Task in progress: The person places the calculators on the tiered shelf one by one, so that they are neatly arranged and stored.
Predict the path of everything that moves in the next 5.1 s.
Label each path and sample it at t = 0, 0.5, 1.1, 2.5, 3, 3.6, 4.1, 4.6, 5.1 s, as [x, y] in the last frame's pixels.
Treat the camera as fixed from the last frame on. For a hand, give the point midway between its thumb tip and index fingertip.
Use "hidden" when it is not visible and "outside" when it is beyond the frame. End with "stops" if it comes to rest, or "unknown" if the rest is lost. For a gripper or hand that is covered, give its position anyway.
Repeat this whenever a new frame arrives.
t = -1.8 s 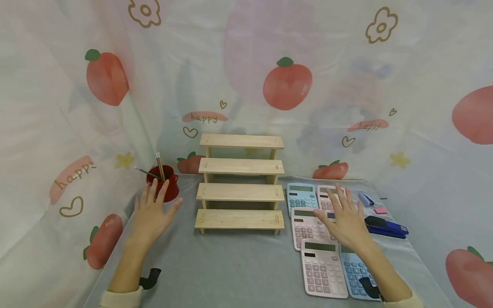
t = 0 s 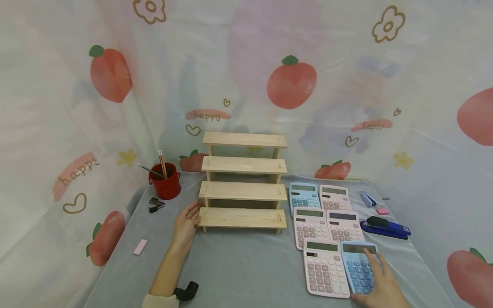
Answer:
blue calculator: [362, 268] [364, 247] [339, 207] [249, 136] [233, 130] stops
right hand: [360, 276] [363, 254] [338, 213] [245, 140] [226, 134] [226, 135] [246, 147] [285, 179] [310, 221]

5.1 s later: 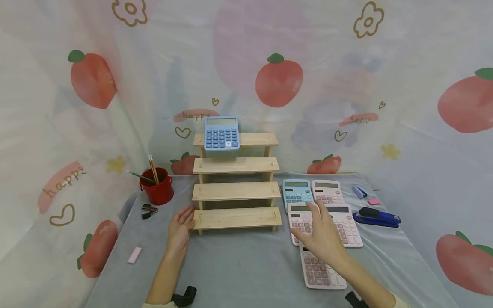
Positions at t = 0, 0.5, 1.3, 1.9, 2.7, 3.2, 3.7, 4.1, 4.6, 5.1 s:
pink calculator: [321, 264] [320, 261] [318, 256] [305, 204] [270, 138] [259, 133] stops
right hand: [303, 217] [312, 258] [312, 259] [300, 205] [264, 140] [253, 133] [261, 138] [283, 154] [308, 200] [328, 225]

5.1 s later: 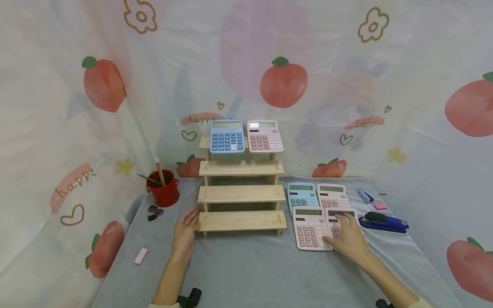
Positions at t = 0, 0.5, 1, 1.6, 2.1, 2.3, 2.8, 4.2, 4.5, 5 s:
pink calculator: [344, 229] [345, 228] [344, 226] [346, 224] [336, 213] [329, 206] [301, 193] [246, 175] [237, 173] [231, 165]
right hand: [333, 229] [341, 234] [343, 236] [346, 231] [338, 218] [330, 212] [303, 199] [244, 182] [235, 177] [224, 170]

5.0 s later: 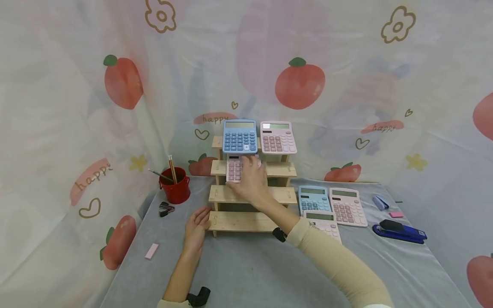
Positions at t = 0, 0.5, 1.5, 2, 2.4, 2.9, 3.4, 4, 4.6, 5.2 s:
pink calculator: [323, 230] [323, 230] [323, 230] [323, 235] [322, 234] [320, 233] [316, 222] [315, 205] [296, 187] [280, 178]
right hand: [235, 171] [244, 174] [308, 216] [316, 241] [317, 238] [317, 235] [313, 225] [313, 209] [292, 191] [276, 181]

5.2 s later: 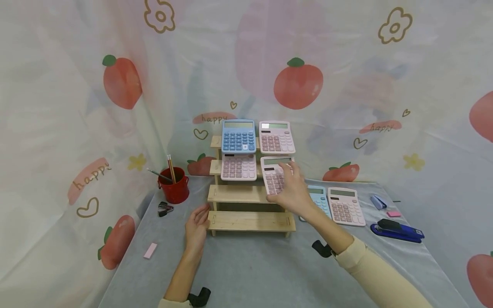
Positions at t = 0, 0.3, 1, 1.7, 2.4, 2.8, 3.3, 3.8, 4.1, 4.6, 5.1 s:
pink calculator: [279, 177] [275, 173] [272, 170] stops
pink calculator: [346, 206] [346, 206] [346, 206] [346, 206] [346, 206] [346, 206] [345, 205] [345, 206] [346, 204] [344, 200] [332, 201]
right hand: [275, 181] [269, 178] [263, 174] [267, 169] [316, 188] [341, 197] [346, 206] [343, 209] [343, 208] [343, 204] [332, 207]

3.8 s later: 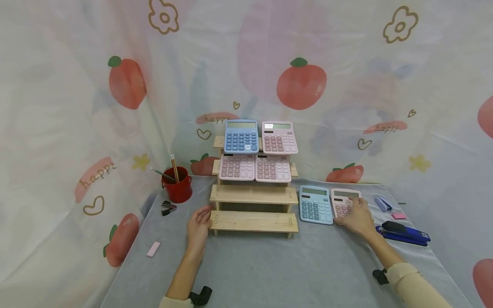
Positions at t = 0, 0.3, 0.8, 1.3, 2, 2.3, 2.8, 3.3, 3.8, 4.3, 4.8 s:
pink calculator: [347, 207] [349, 205] [347, 201] [334, 203] [297, 208] [289, 205] [273, 204] [258, 203] [246, 202] [241, 198] [238, 196]
right hand: [346, 211] [346, 209] [346, 205] [334, 208] [298, 216] [288, 215] [273, 212] [257, 211] [245, 209] [236, 204] [227, 200]

